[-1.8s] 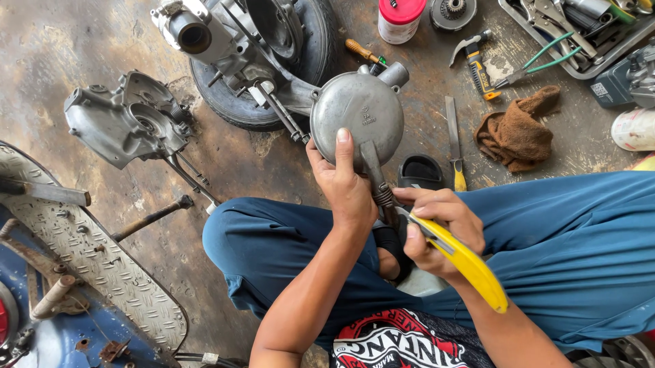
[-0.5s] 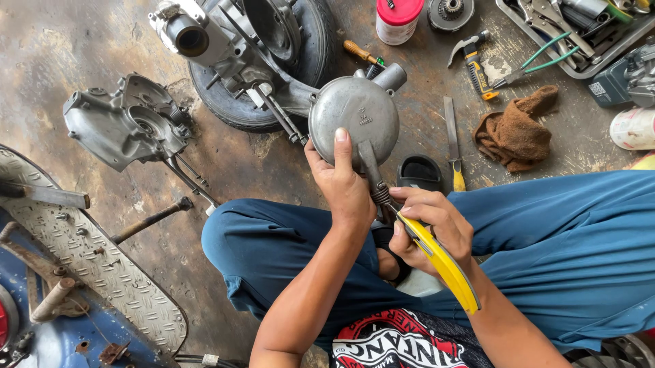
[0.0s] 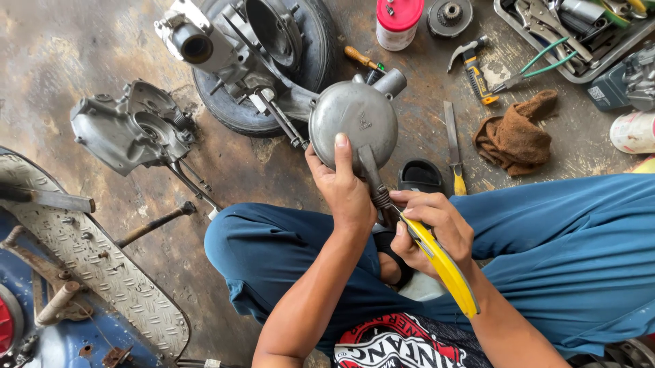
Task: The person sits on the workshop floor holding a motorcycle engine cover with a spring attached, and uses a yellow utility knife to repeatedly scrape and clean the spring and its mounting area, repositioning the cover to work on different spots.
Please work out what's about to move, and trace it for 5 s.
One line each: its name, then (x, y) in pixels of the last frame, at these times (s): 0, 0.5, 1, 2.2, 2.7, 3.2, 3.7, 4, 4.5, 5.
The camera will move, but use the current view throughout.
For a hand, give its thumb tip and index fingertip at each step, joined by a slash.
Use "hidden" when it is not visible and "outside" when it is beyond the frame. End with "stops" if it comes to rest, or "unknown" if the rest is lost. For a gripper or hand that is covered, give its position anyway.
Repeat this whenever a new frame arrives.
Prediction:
round silver engine cover with spring lever: (354, 129) (360, 126) (324, 127) (241, 148) (220, 140) (203, 146) (227, 149) (225, 150) (196, 183) (202, 187)
yellow utility knife: (443, 265) (449, 260) (402, 238) (337, 198) (367, 135) (356, 118) (357, 102) (355, 105) (361, 124) (386, 129)
left hand: (336, 135)/(323, 135) (343, 125)/(334, 123) (314, 157)/(300, 137) (243, 178)/(247, 131) (248, 190)/(233, 135) (243, 178)/(211, 142) (249, 176)/(256, 140) (254, 173)/(251, 142) (255, 185)/(259, 158) (276, 188)/(263, 164)
right hand: (398, 217)/(405, 212) (399, 215)/(411, 205) (335, 202)/(345, 183) (279, 208)/(249, 173) (317, 159)/(285, 131) (322, 149)/(284, 119) (319, 154)/(295, 133) (318, 160)/(295, 146) (314, 174)/(290, 148) (328, 170)/(306, 161)

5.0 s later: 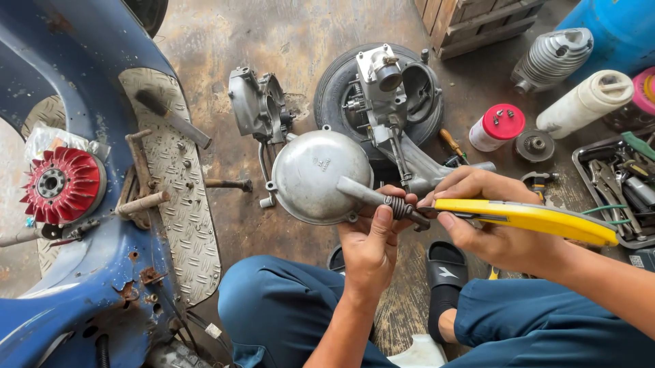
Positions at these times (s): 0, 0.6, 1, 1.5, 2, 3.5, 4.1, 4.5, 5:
round silver engine cover with spring lever: (324, 178) (335, 169) (336, 165) (334, 163) (335, 164) (337, 163) (338, 165) (339, 167) (334, 174)
yellow utility knife: (527, 217) (525, 200) (512, 190) (507, 196) (507, 198) (507, 200) (504, 201) (502, 211) (512, 203)
left hand: (388, 211)/(382, 188) (397, 203)/(376, 179) (404, 207)/(376, 175) (404, 202)/(381, 178) (403, 201)/(382, 178) (405, 202)/(386, 181) (408, 200)/(382, 181) (406, 200)/(382, 182) (394, 193)/(372, 182)
right hand: (447, 221)/(440, 205) (452, 230)/(454, 221) (444, 223)/(442, 213) (441, 225)/(441, 216) (442, 224)/(443, 215) (441, 226)/(443, 217) (438, 225)/(442, 220) (431, 230)/(441, 229) (442, 213)/(441, 209)

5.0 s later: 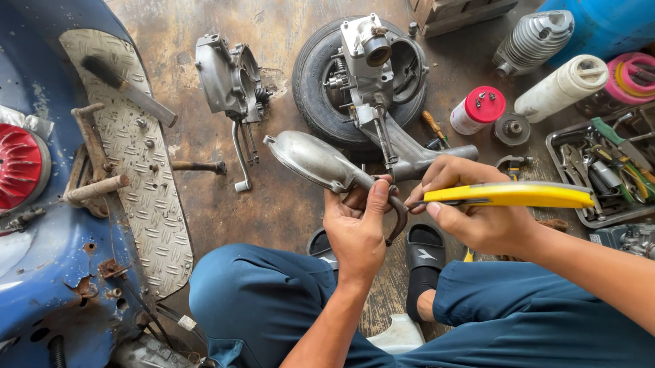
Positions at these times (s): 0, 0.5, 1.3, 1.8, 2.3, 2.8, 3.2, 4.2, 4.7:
round silver engine cover with spring lever: (318, 164) (332, 156) (342, 153) (339, 153) stops
yellow utility knife: (507, 194) (511, 190) (495, 209) (493, 215) (494, 210) (492, 210) (492, 210) (520, 207) (500, 208)
left hand: (384, 184)/(359, 171) (391, 191)/(375, 179) stops
right hand: (434, 206)/(432, 200) (436, 216)/(436, 196) (425, 230)/(426, 213) (423, 232)/(427, 218) (423, 229)/(424, 212) (422, 229)/(423, 211) (424, 232)/(424, 216) (439, 225)/(444, 205) (428, 229)/(429, 213)

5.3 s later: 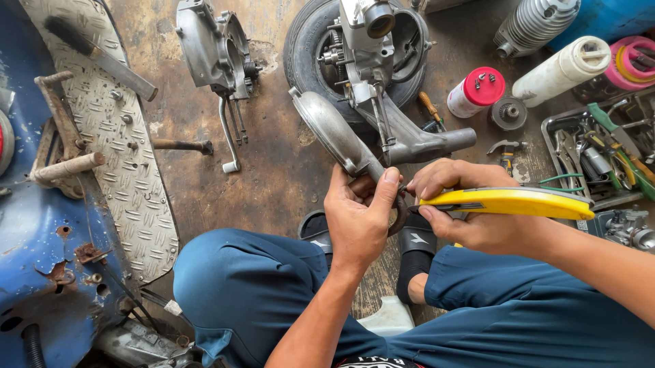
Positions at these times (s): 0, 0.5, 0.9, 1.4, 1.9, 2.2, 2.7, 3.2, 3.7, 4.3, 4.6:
yellow utility knife: (506, 201) (506, 204) (505, 205) (506, 202) (507, 203) (505, 206) (509, 210) (506, 209) (508, 210) (520, 219) (509, 215)

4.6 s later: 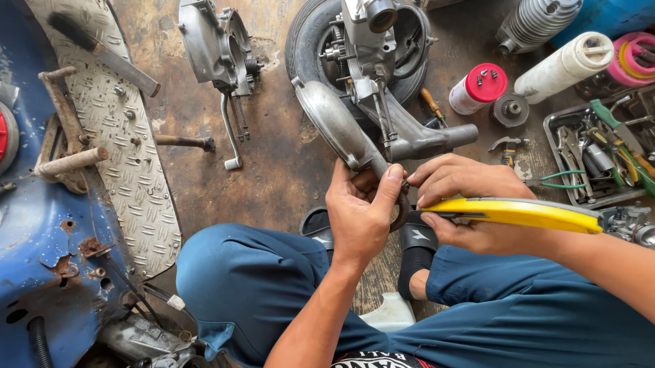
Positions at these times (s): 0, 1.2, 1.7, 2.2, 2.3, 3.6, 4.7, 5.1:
round silver engine cover with spring lever: (334, 126) (331, 123) (327, 125) (346, 121) stops
yellow utility knife: (511, 213) (504, 223) (471, 297) (549, 218) (545, 215) (538, 220) stops
left hand: (396, 176)/(382, 160) (394, 174)/(378, 156) (391, 173)/(376, 159) (380, 180)/(376, 150) (381, 180)/(378, 153) (415, 191)/(398, 164) (411, 189)/(396, 166) (410, 188)/(396, 164)
right hand: (431, 223)/(423, 209) (429, 230)/(421, 217) (422, 238)/(403, 205) (454, 218)/(461, 196) (450, 219)/(456, 193) (443, 225)/(441, 205) stops

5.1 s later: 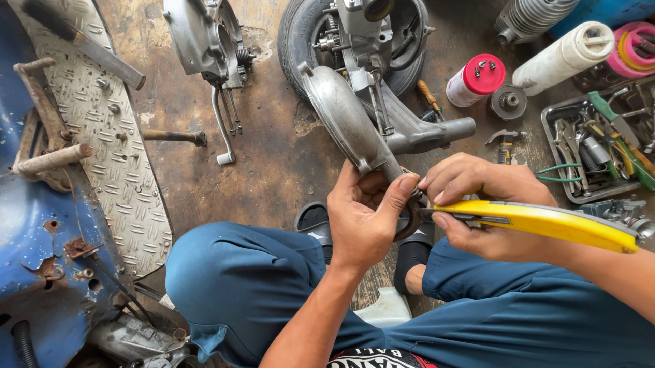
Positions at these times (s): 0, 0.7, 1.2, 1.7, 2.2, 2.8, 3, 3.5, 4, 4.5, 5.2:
round silver engine cover with spring lever: (345, 120) (342, 123) (339, 123) (336, 128) (338, 133) (335, 132) (337, 130) (334, 131) (323, 127) (329, 129) (336, 129)
yellow utility knife: (536, 220) (526, 241) (525, 231) (517, 244) (513, 248) (501, 269) (499, 272) (545, 245) (540, 269) (520, 219) (502, 245)
left hand: (410, 186)/(395, 161) (406, 181)/(390, 160) (404, 181)/(388, 159) (396, 174)/(385, 159) (392, 172)/(384, 160) (393, 172)/(383, 162) (396, 172)/(383, 162) (391, 171)/(381, 158) (383, 163)/(372, 152) (387, 165)/(377, 153) (389, 167)/(381, 155)
right hand: (439, 225)/(446, 207) (434, 222)/(441, 209) (432, 218)/(439, 203) (429, 226)/(432, 214) (426, 224)/(435, 213) (421, 229)/(424, 226) (421, 233)/(421, 227) (452, 217)/(444, 202) (458, 230)/(434, 209) (440, 225)/(435, 199) (433, 224)/(424, 208)

